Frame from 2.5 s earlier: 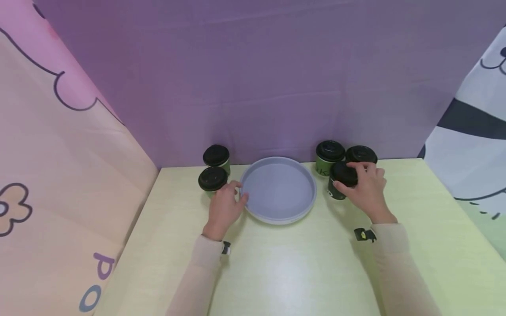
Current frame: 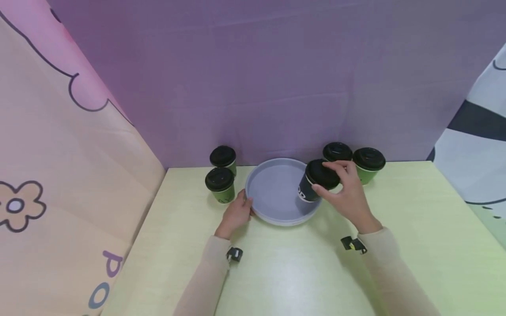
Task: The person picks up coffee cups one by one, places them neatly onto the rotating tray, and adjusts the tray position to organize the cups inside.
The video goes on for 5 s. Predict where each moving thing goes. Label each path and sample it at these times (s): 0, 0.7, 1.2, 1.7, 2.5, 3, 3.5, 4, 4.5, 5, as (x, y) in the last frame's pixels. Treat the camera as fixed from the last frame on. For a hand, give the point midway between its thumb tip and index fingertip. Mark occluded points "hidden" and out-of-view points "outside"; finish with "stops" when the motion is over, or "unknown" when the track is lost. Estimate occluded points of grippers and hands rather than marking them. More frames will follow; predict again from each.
black lidded coffee cup: (316, 180) (297, 180) (283, 182) (271, 183) (263, 185) stops
right hand: (320, 177) (298, 177) (282, 179) (269, 180) (261, 182) (258, 181) (256, 180) (260, 176) (299, 164) (337, 160)

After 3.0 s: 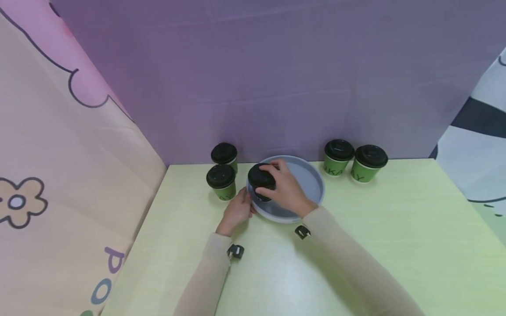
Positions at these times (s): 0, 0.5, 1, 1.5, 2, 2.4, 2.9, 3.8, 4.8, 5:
right hand: (259, 178) (257, 177) (261, 174) (301, 162) (339, 158) (362, 154) (372, 159) (375, 161) (376, 161) (373, 164)

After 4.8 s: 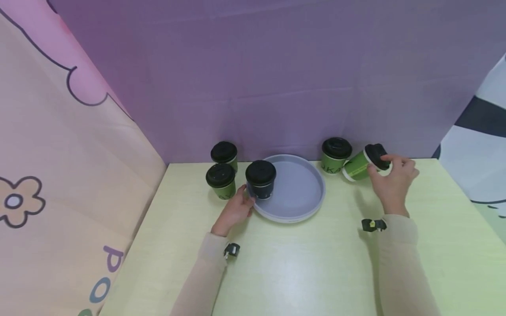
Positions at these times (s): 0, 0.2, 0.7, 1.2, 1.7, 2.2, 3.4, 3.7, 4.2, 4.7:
green coffee cup with black lid: (366, 162) (366, 164) (364, 164) (369, 163) (373, 159) (372, 158) (350, 161) (337, 163) (321, 168) (310, 172)
right hand: (378, 161) (375, 164) (371, 167) (375, 165) (380, 158) (381, 150) (353, 156) (341, 158) (326, 161) (314, 166)

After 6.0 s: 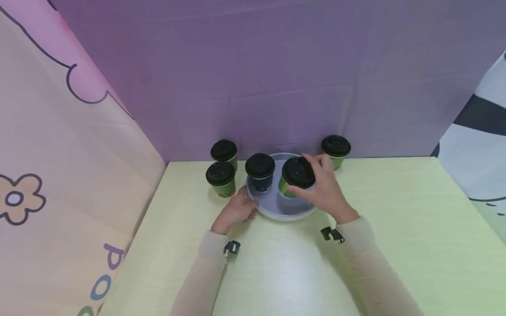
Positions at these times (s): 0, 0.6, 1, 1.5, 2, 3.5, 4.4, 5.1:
green coffee cup with black lid: (296, 176) (290, 181) (286, 185) (283, 187) (280, 186) (274, 186) stops
right hand: (298, 172) (291, 176) (285, 181) (282, 183) (279, 183) (273, 182) (318, 159) (344, 152)

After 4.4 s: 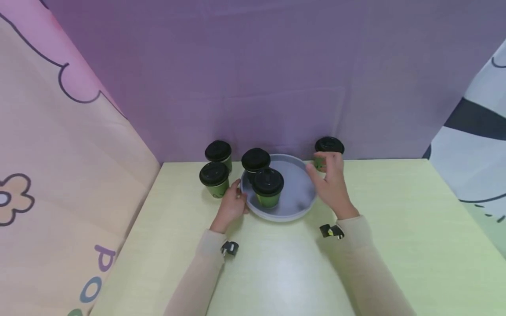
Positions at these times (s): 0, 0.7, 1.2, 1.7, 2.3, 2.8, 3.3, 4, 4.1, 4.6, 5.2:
green coffee cup with black lid: (327, 154) (327, 154) (328, 155) (326, 154) (327, 155) (333, 155) (337, 157) (331, 158) (329, 159) (322, 161) (315, 166)
right hand: (312, 160) (338, 153) (333, 145) (330, 144) (331, 144) (337, 146) (342, 151) (336, 152) (335, 153) (327, 155) (318, 160)

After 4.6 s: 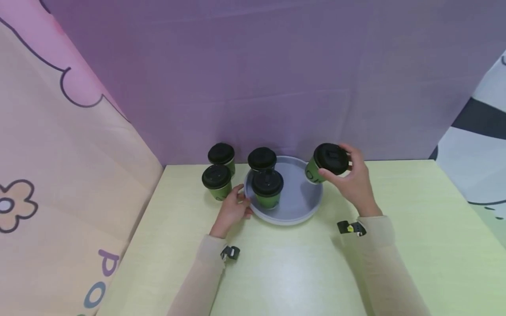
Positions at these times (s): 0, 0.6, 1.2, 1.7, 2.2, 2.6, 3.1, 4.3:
black lidded coffee cup: (262, 163) (263, 163) (263, 162) (264, 161) (266, 161) (266, 160) (268, 159) (272, 158)
green coffee cup with black lid: (267, 189) (267, 189) (266, 188) (265, 187) (264, 186) (263, 185) (262, 183) (260, 180)
green coffee cup with black lid: (327, 163) (319, 169) (313, 175) (307, 180) (302, 184) (299, 185) (297, 189) (288, 194)
right hand: (331, 157) (322, 163) (314, 168) (308, 173) (301, 178) (298, 179) (295, 182) (286, 190)

